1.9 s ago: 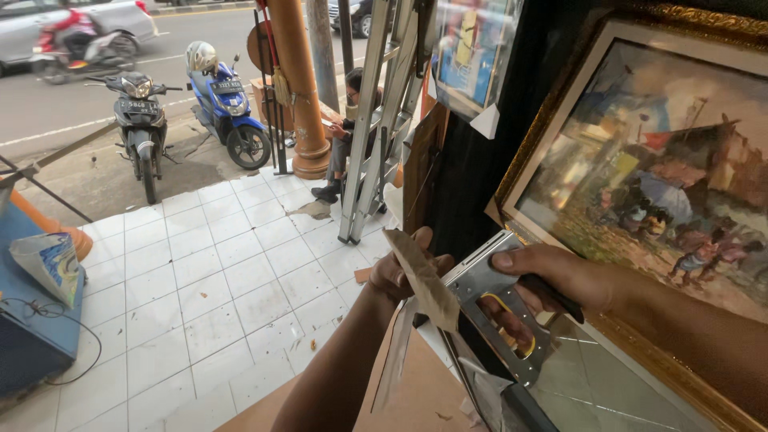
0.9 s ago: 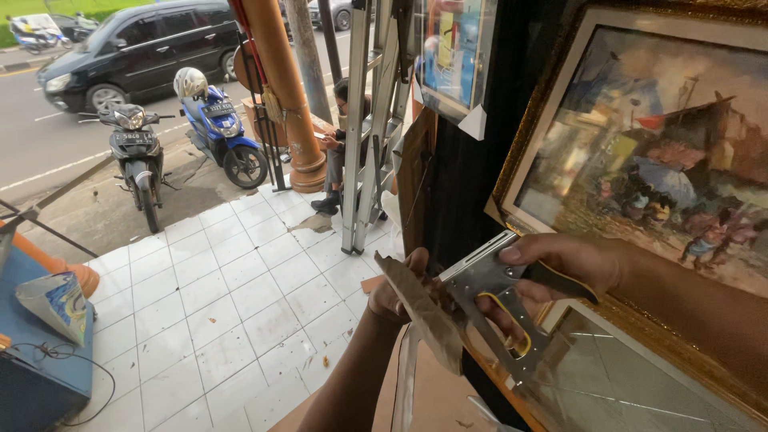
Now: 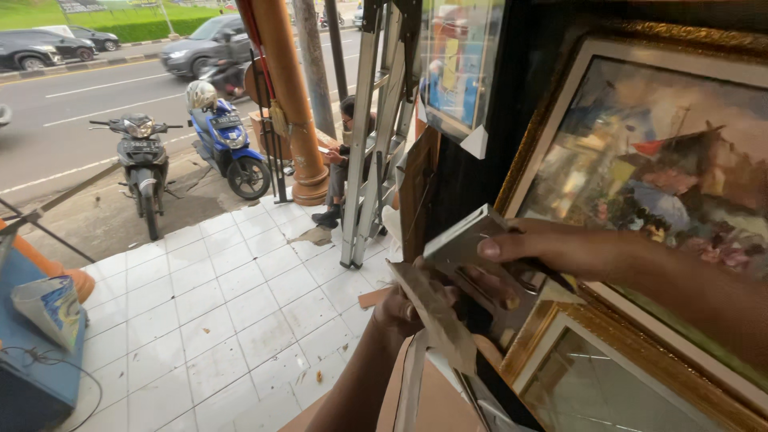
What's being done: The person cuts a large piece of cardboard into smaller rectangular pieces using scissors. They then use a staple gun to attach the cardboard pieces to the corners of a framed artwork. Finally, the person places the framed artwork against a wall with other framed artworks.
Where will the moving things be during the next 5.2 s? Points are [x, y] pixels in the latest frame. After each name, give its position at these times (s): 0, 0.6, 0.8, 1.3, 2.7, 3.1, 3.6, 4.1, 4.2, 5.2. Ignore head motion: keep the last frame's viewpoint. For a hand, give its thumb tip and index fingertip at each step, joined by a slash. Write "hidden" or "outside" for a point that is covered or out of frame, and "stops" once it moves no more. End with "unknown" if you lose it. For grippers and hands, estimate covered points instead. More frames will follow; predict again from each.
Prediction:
silver staple gun: [480, 266] [558, 206] [609, 176] [651, 156] [622, 156] [576, 204] [507, 319] [467, 353] [460, 361] outside
black-framed dark forest painting: [474, 402] [661, 409] [720, 412] outside [751, 412] [630, 377] [497, 408] outside outside outside
brown cardboard corner piece: [432, 314] [540, 246] [578, 221] [622, 214] [632, 219] [563, 259] [441, 316] [397, 343] [390, 349] outside
left hand: [419, 323]/[424, 270] [526, 263]/[531, 227] [571, 240]/[577, 219] [588, 204]/[619, 213] [570, 193]/[599, 217] [497, 217]/[519, 252] [403, 272]/[418, 284] [363, 289]/[395, 330] [357, 296]/[390, 338] [241, 420]/outside
right hand: [465, 255]/[465, 288] [546, 260]/[564, 217] [563, 210]/[599, 203] [605, 174]/[662, 187] [578, 183]/[611, 182] [562, 171]/[552, 221] [491, 255]/[484, 330] [443, 286]/[441, 359] [437, 293]/[434, 366] outside

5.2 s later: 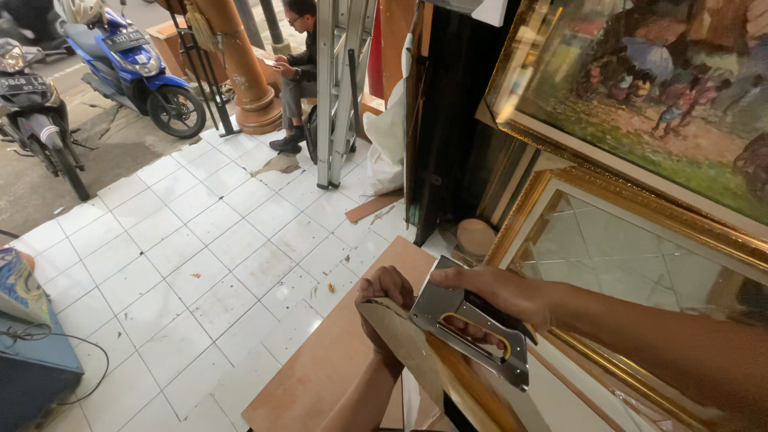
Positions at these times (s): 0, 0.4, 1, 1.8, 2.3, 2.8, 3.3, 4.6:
silver staple gun: [470, 322] [459, 310] [443, 313] [482, 176] [632, 25] outside outside outside
black-framed dark forest painting: [474, 402] [461, 406] [458, 409] [613, 355] [748, 284] outside outside [681, 367]
brown cardboard corner piece: [404, 342] [402, 347] [402, 349] [492, 239] [617, 73] [661, 2] outside hidden
left hand: [367, 285]/[398, 310] [357, 289]/[383, 298] [365, 293]/[382, 295] [433, 197]/[468, 217] [566, 36]/[588, 66] outside/[619, 23] outside/[631, 4] outside
right hand: [431, 278]/[453, 331] [452, 291]/[463, 301] [412, 276]/[424, 311] [471, 211]/[500, 206] [611, 62]/[670, 78] [764, 35]/outside outside outside

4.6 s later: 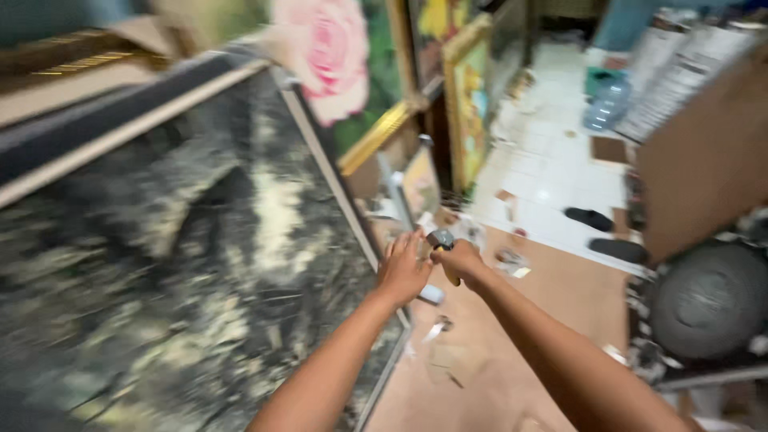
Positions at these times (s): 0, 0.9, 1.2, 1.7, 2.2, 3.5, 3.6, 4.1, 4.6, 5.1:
silver staple gun: [443, 246] [487, 348] [490, 336] hidden hidden hidden hidden hidden hidden hidden
black-framed dark forest painting: [168, 276] [168, 276] [168, 276] [168, 276] [173, 226] outside outside outside outside outside
left hand: [438, 264]/[428, 230] [452, 343]/[438, 331] [471, 332]/[457, 327] [452, 244]/[441, 232] [292, 67]/[265, 27] outside outside [334, 124]/[252, 81] outside outside
right hand: [424, 261]/[443, 261] [477, 354]/[483, 348] [479, 343]/[486, 328] [449, 247]/[451, 238] [327, 110]/[329, 98] [272, 33]/[261, 30] [255, 67]/[228, 19] [124, 311]/[91, 278] [273, 418]/[272, 393] outside

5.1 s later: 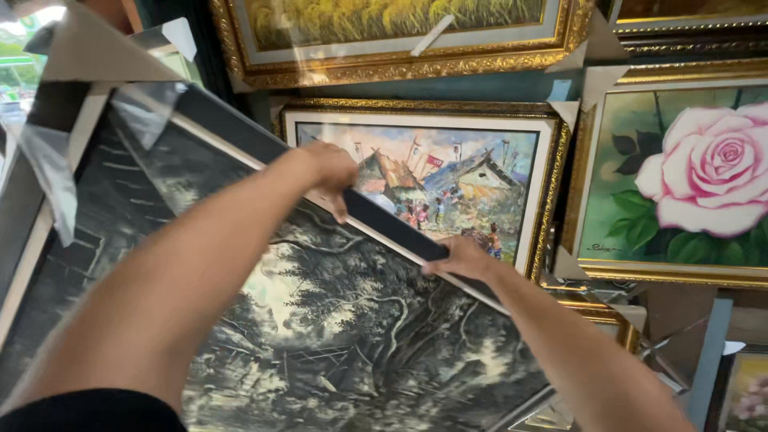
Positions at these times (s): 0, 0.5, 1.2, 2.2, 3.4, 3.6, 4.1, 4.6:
black-framed dark forest painting: [282, 306] [392, 389] [426, 415] outside [491, 304] [519, 259] [586, 262] [554, 278]
left hand: [347, 237]/[335, 204] [294, 304]/[290, 288] [306, 356]/[307, 341] [419, 392]/[418, 378] [479, 220]/[462, 218] [467, 202]/[444, 211] [446, 237]/[423, 258] [407, 183]/[375, 183]
right hand: [414, 279]/[420, 272] [453, 325]/[466, 308] [438, 382]/[448, 375] [528, 409]/[531, 390] [677, 155]/[698, 160] [654, 64]/[685, 56] [543, 90]/[587, 61] [479, 135]/[506, 119]

